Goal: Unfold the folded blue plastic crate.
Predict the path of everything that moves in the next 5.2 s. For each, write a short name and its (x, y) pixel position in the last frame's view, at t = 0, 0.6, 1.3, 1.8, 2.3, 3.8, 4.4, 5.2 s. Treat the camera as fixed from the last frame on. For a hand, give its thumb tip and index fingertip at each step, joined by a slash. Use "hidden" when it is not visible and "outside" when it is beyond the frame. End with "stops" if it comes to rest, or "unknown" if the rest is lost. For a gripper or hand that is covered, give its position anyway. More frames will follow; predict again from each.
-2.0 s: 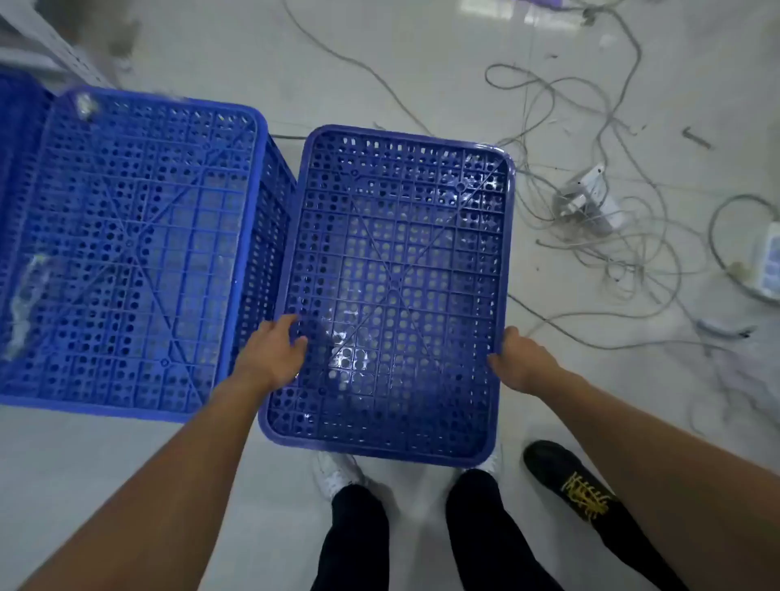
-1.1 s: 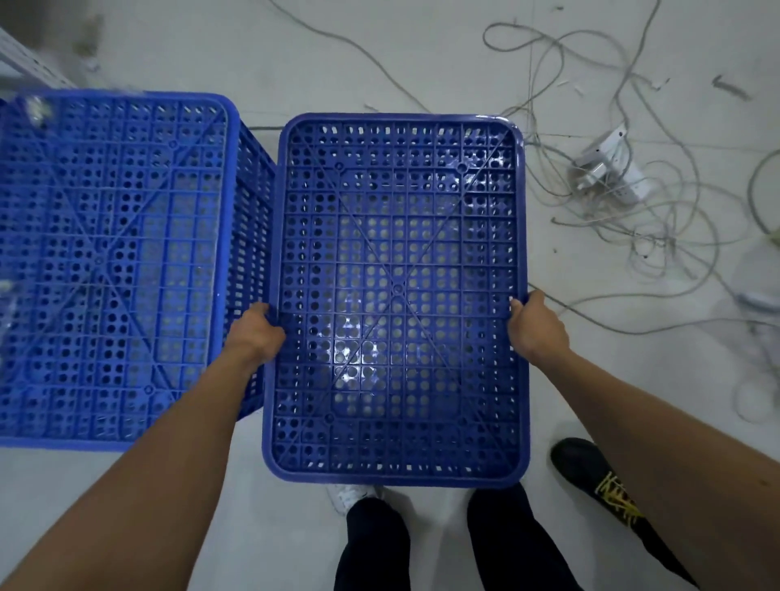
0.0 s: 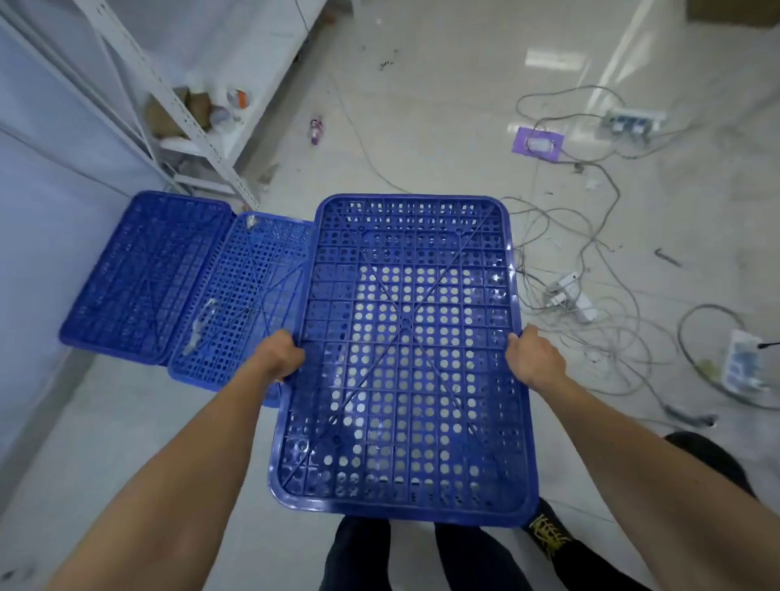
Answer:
dark blue plastic crate: (407, 341) (414, 344) (440, 354) (440, 352) (426, 347) (453, 358) (451, 351) (438, 351)
left hand: (293, 355)/(293, 351) (325, 350)/(318, 343) (361, 367)/(361, 362) (385, 365)/(385, 360) (441, 376)/(429, 356) (393, 361)/(387, 354) (385, 356)/(380, 342) (390, 383)/(382, 375)
right hand: (514, 334)/(525, 342) (504, 335)/(515, 343) (505, 344)/(515, 352) (497, 346)/(505, 355) (430, 337)/(441, 346) (515, 399)/(496, 418) (508, 394)/(487, 415) (467, 380)/(466, 411)

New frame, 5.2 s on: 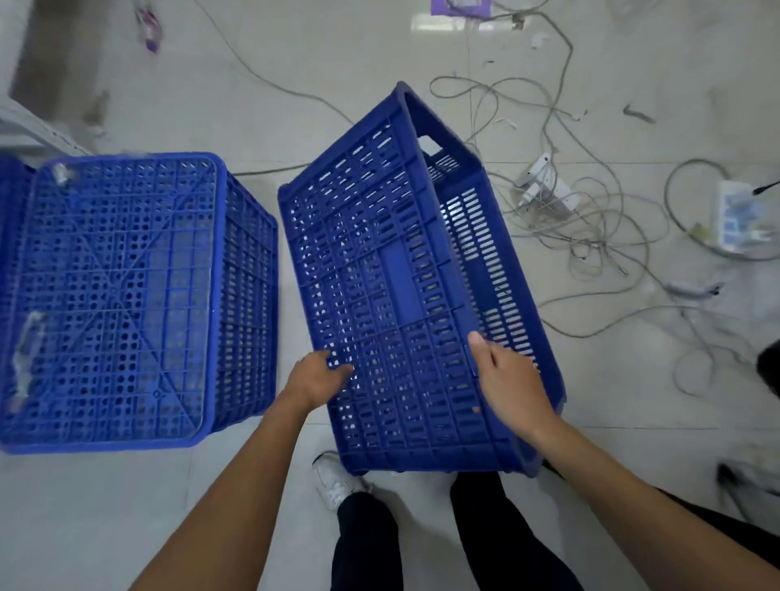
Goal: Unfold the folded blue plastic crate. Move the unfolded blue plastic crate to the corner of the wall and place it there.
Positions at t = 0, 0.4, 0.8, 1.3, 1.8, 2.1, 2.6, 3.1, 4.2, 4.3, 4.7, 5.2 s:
dark blue plastic crate: (412, 299) (387, 299) (376, 316) (364, 331) (362, 325) (373, 325) (394, 346) outside hidden hidden outside outside
left hand: (352, 364)/(337, 355) (368, 317)/(368, 337) (326, 360)/(308, 352) (281, 393)/(271, 396) (272, 375)/(266, 369) (273, 359)/(256, 362) (155, 366)/(126, 363) unknown
right hand: (473, 333)/(481, 378) (377, 361)/(394, 366) (339, 379)/(362, 370) (440, 311)/(465, 289) (460, 299)/(465, 281) (470, 286)/(474, 277) (551, 209)/(575, 219) outside/(441, 87) unknown

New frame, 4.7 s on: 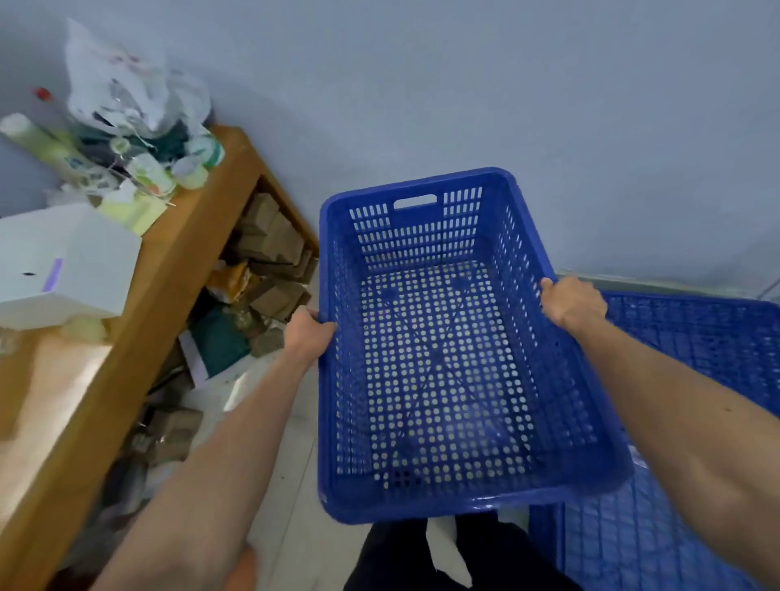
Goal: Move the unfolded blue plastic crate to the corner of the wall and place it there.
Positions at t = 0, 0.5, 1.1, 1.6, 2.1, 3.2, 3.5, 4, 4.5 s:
dark blue plastic crate: (445, 351) (424, 320) (426, 329) (431, 313) (430, 305) (431, 287) (431, 286) (440, 284) (440, 284)
left hand: (334, 324)/(321, 320) (347, 328)/(343, 322) (383, 354)/(381, 364) (410, 348)/(414, 356) (415, 338)/(412, 360) (408, 331)/(396, 328) (407, 331)/(395, 327) (426, 305)/(416, 300) (479, 284)/(466, 277)
right hand: (547, 281)/(562, 299) (489, 248)/(496, 261) (469, 276)/(470, 277) (458, 262)/(461, 251) (446, 292)/(446, 273) (450, 337)/(451, 333) (450, 337)/(454, 334) (479, 322)/(481, 321) (550, 323)/(555, 321)

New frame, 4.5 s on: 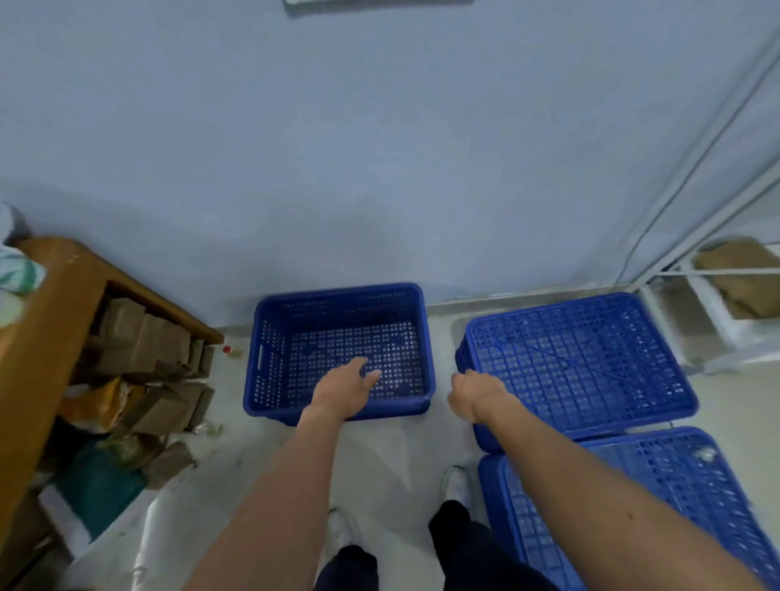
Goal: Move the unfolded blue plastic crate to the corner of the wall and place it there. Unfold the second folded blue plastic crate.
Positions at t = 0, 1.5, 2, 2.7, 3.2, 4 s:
lighter blue plastic crate with tape scraps: (658, 494) (658, 494) (658, 494) (658, 494) (611, 524) outside
left hand: (376, 370)/(363, 360) outside outside (601, 509)/(605, 500) (579, 503)/(595, 491) outside/(609, 544)
right hand: (455, 391)/(460, 384) outside outside outside outside outside

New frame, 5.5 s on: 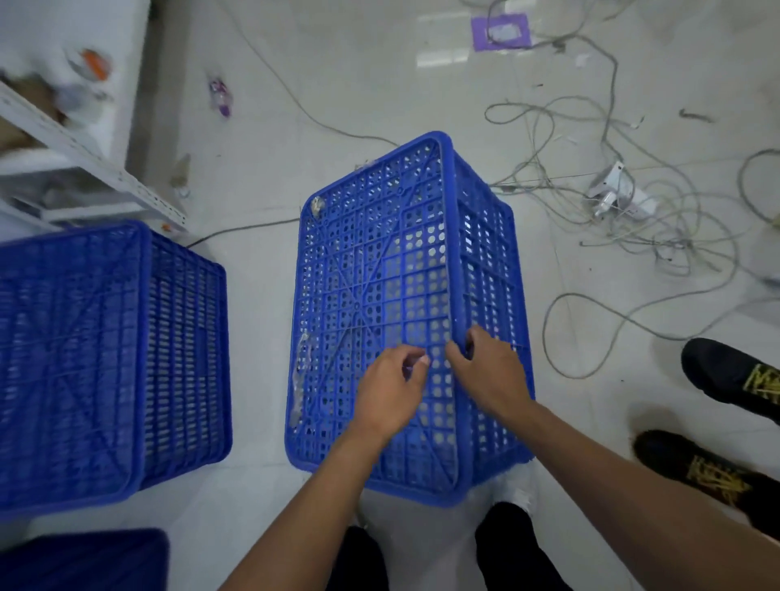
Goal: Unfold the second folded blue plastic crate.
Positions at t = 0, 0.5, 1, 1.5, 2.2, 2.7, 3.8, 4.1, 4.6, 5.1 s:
lighter blue plastic crate with tape scraps: (402, 319) (368, 317) (351, 315) (367, 312) (433, 306) (428, 308) (344, 317) (338, 326) (331, 338) (333, 340)
left hand: (425, 355)/(423, 354) (344, 358)/(333, 349) (256, 346)/(251, 344) (287, 364)/(279, 365) (354, 360)/(355, 352) (346, 394)/(332, 352) (265, 366)/(281, 366) (244, 393)/(233, 393) (232, 413)/(230, 410) (227, 382)/(213, 380)
right hand: (448, 341)/(468, 358) (342, 337)/(349, 356) (418, 364)/(451, 356) (462, 365)/(456, 378) (538, 361)/(527, 374) (533, 363)/(524, 366) (268, 380)/(288, 361) (278, 376)/(291, 366) (390, 339)/(400, 336) (399, 308)/(407, 300)

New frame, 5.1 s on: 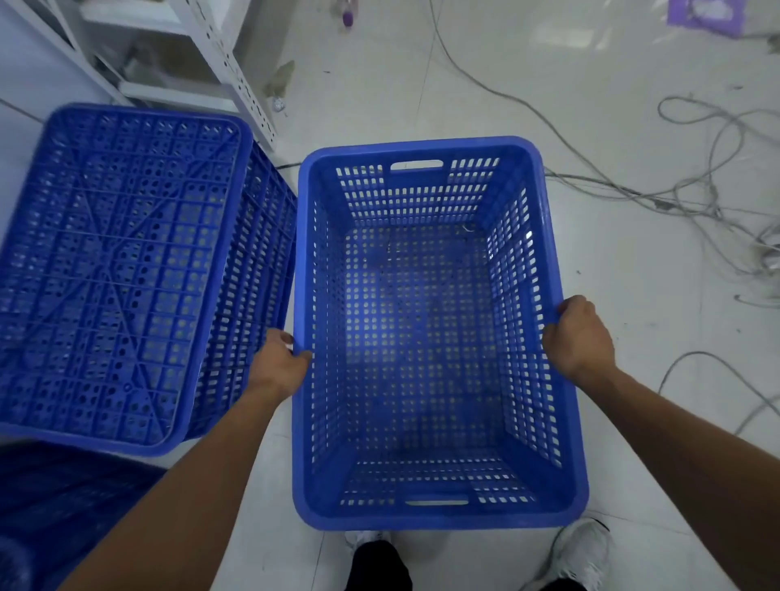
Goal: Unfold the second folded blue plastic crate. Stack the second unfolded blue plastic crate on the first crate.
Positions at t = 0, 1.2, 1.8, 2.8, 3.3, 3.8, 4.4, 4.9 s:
lighter blue plastic crate with tape scraps: (429, 331) (528, 416) hidden hidden hidden hidden outside outside
left hand: (307, 350)/(290, 343) (186, 364)/(171, 376) unknown
right hand: (553, 326)/(564, 318) outside unknown

